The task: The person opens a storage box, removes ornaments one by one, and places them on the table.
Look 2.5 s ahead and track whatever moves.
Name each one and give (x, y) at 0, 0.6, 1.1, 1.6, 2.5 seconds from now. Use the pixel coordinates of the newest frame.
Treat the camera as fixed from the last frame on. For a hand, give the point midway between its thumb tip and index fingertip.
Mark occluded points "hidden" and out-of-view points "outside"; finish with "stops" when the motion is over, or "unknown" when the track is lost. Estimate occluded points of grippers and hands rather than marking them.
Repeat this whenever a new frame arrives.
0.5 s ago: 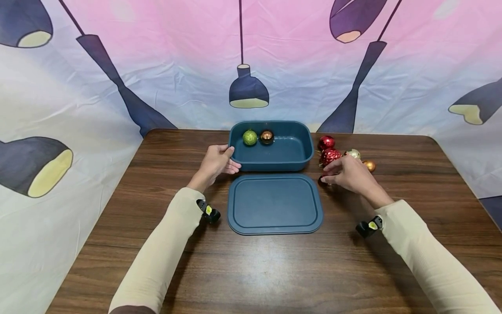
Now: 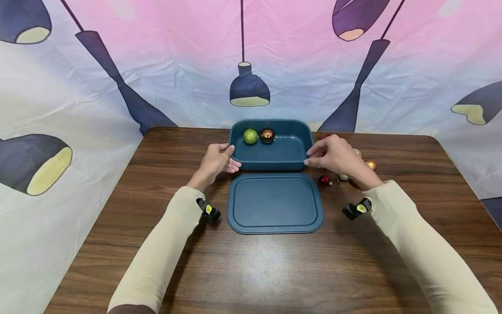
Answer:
right hand: (301, 159) (272, 145) (264, 135) (260, 134) (264, 132)

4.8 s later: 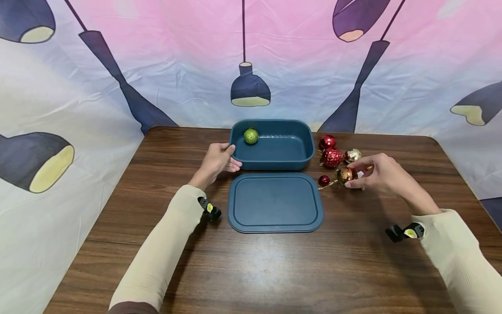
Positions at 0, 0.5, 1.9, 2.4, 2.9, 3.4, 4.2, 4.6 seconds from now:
shiny copper ball ornament: (345, 175) (343, 187) stops
right hand: (341, 177) (339, 188) (327, 177) (290, 159) (259, 147) (248, 137) (246, 135) (253, 132)

